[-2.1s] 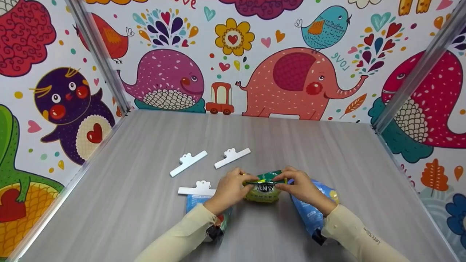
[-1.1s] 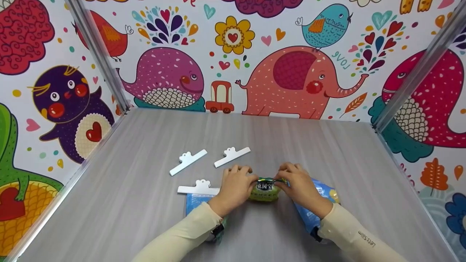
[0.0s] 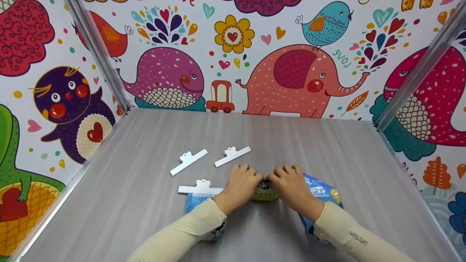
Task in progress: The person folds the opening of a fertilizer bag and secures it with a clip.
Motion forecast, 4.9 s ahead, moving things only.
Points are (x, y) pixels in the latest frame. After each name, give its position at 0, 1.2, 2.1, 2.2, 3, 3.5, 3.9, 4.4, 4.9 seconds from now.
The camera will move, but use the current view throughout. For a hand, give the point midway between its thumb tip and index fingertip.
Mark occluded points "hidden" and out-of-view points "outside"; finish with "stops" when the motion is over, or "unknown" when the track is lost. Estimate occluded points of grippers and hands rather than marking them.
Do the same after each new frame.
right hand: (270, 183) (270, 183) (273, 184) (274, 184) (271, 184) (273, 186) (273, 188) (277, 191) (278, 191)

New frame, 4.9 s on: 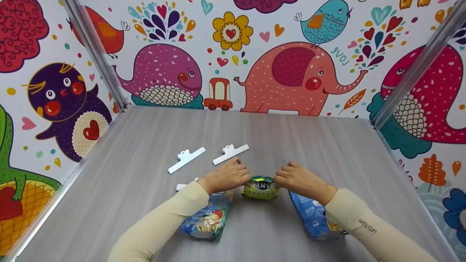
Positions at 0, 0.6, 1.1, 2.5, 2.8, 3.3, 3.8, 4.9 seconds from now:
left hand: (248, 185) (244, 182) (245, 183) (245, 183) (244, 182) (240, 180) (227, 171) (201, 155)

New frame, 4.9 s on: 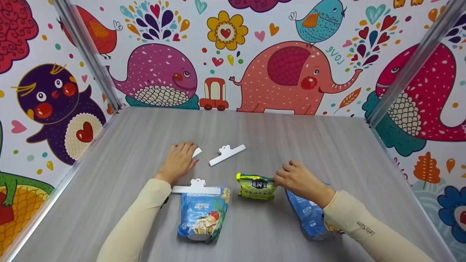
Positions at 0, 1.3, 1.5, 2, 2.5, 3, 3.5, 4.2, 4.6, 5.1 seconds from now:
white bag clip: (194, 154) (194, 154) (194, 154) (184, 158) stops
left hand: (197, 156) (182, 151) (180, 152) (178, 155) (179, 159) (180, 160) (181, 160) (183, 160) stops

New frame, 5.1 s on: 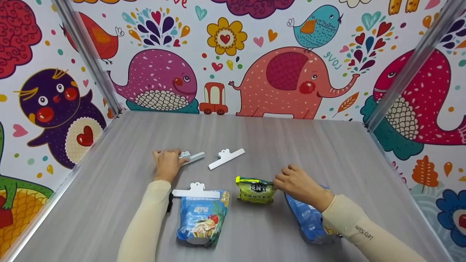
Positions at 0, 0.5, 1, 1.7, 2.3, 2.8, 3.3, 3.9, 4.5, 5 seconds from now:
white bag clip: (186, 159) (191, 155) (197, 152) (210, 153) (224, 156) (237, 160) (244, 167) (248, 178) (249, 180) (250, 181)
left hand: (184, 161) (191, 157) (197, 155) (212, 156) (224, 159) (234, 166) (238, 172) (240, 182) (240, 185) (243, 186)

